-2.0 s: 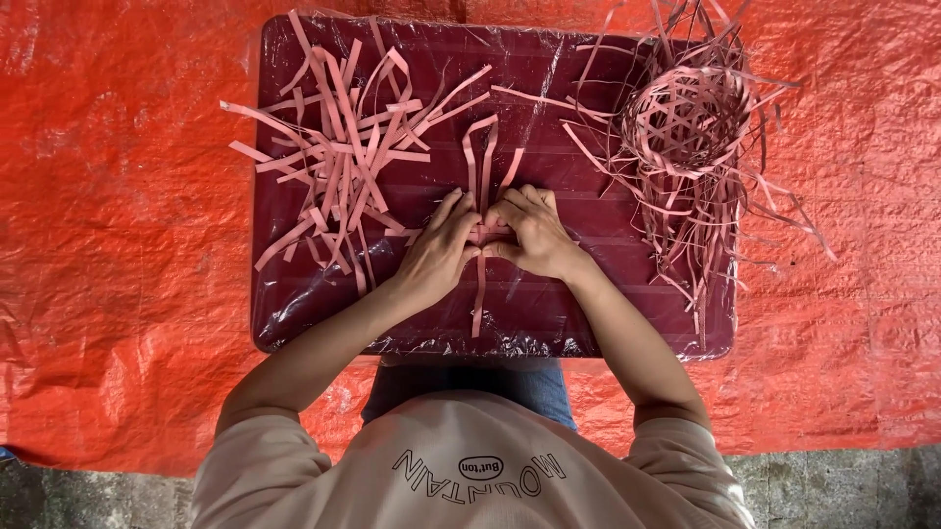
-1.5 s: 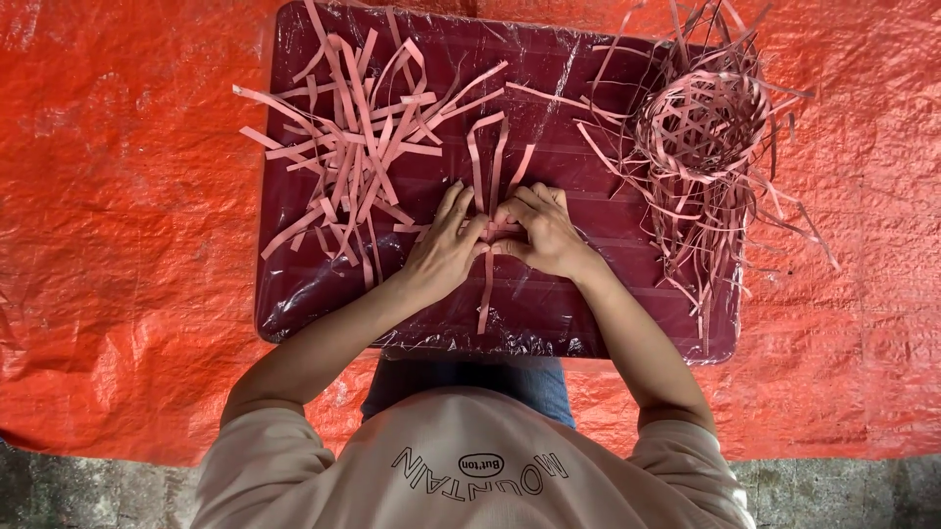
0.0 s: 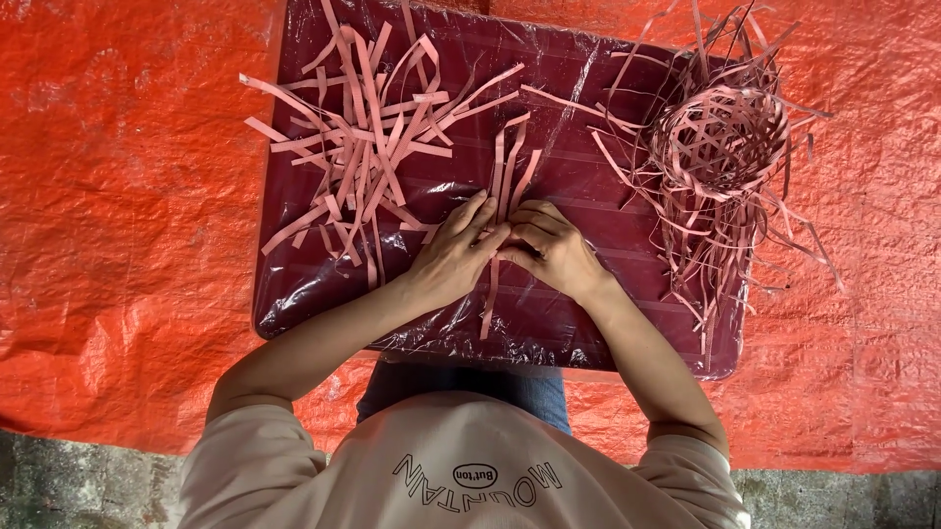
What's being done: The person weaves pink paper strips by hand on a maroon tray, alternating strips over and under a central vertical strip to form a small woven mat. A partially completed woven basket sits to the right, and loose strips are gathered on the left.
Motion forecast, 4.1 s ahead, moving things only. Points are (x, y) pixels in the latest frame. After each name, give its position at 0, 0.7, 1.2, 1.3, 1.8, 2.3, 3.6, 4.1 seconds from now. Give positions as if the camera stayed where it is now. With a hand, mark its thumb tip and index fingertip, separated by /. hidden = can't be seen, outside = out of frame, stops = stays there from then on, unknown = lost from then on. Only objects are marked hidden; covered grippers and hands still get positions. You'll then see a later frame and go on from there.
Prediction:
pink paper strip: (378, 132) (378, 132) (368, 100) (377, 87) (566, 101) (529, 179) (500, 198) (499, 199)
left hand: (487, 250)/(505, 229) (476, 244)/(486, 235) (472, 241)/(504, 240) (469, 242)/(505, 232) (456, 244)/(514, 225) (486, 248)/(506, 232) stops
right hand: (499, 252)/(512, 238) (452, 215)/(448, 213) (365, 114)/(359, 103) (377, 93)/(365, 81) (575, 144)/(571, 126) (538, 183)/(515, 122) (493, 190)/(481, 191) (503, 188)/(480, 195)

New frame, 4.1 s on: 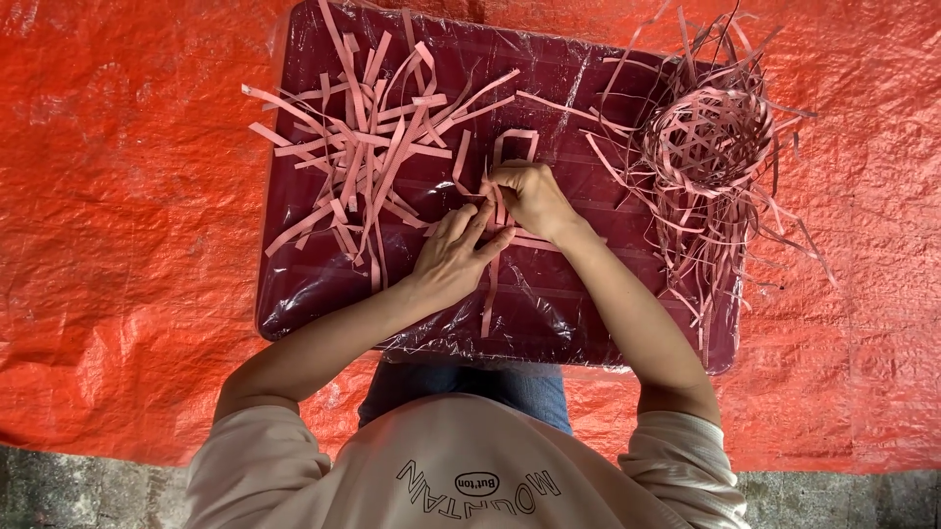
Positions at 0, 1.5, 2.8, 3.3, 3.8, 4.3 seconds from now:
pink paper strip: (500, 203) (507, 219) stops
left hand: (481, 251)/(509, 233) (478, 253)/(506, 236) (498, 249)/(492, 228) (497, 250)/(488, 221) stops
right hand: (504, 192)/(481, 199) (510, 216)/(507, 214) (513, 242)/(519, 236) (511, 243)/(516, 239) (517, 246)/(518, 244) (517, 247)/(511, 238)

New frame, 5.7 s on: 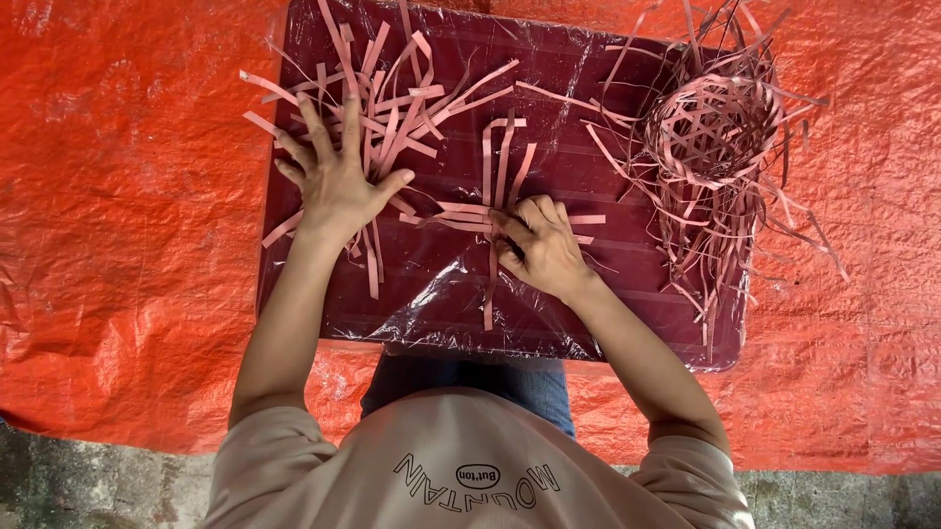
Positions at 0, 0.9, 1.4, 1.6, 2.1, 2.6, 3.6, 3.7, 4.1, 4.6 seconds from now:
pink paper strip: hidden hidden hidden hidden hidden hidden (425, 31) (428, 31) (421, 19) (390, 38)
pile of loose pink paper strips: (357, 129) (347, 101) (353, 98) (352, 100) (352, 99) (353, 98) (349, 99) (348, 100) stops
left hand: (415, 172)/(347, 89) (398, 90)/(369, 45) (436, 67)/(409, 4) (401, 49)/(412, 0) (412, 56)/outside (423, 61)/(404, 19) (421, 25)/(421, 27) (421, 10)/(421, 13) outside/(411, 13) outside

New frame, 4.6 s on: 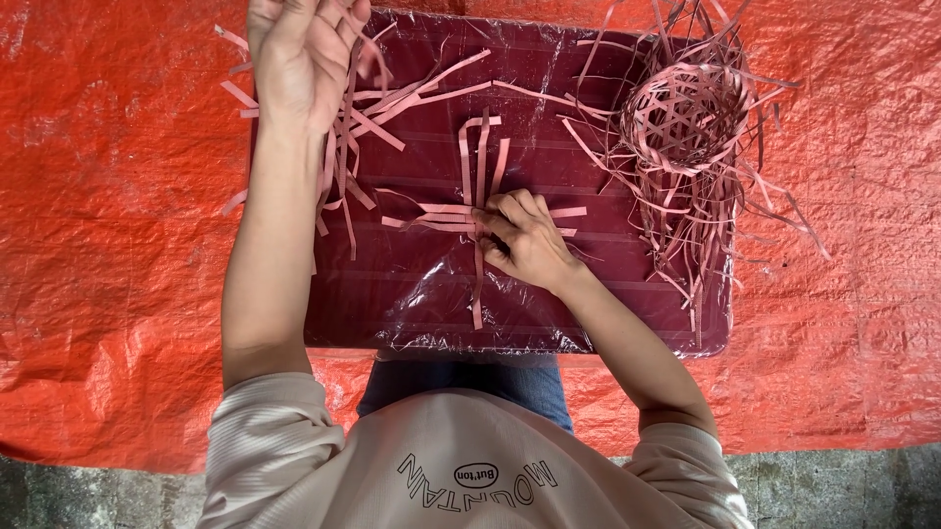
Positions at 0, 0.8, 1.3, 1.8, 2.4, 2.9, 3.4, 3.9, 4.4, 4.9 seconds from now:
pink paper strip: (357, 44) (420, 138) (466, 138) (506, 197) (508, 192) (522, 194) (530, 204) (503, 218) (499, 221) (522, 210)
left hand: outside (394, 159)/(397, 167) (419, 184)/(423, 189) (467, 223)/(460, 224) (490, 253)/(471, 208) (482, 244)/(467, 210) (481, 241)/(466, 210) (482, 244)/(468, 210) (481, 244)/(479, 206) (481, 243)/(480, 208)
right hand: (490, 239)/(475, 212) (488, 241)/(476, 220) (487, 240)/(478, 219) (482, 243)/(483, 212) (497, 202)/(507, 220) (524, 181)/(513, 198) (534, 182)/(551, 163) (507, 206)/(510, 184) (502, 206)/(503, 185) (527, 200)/(551, 157)

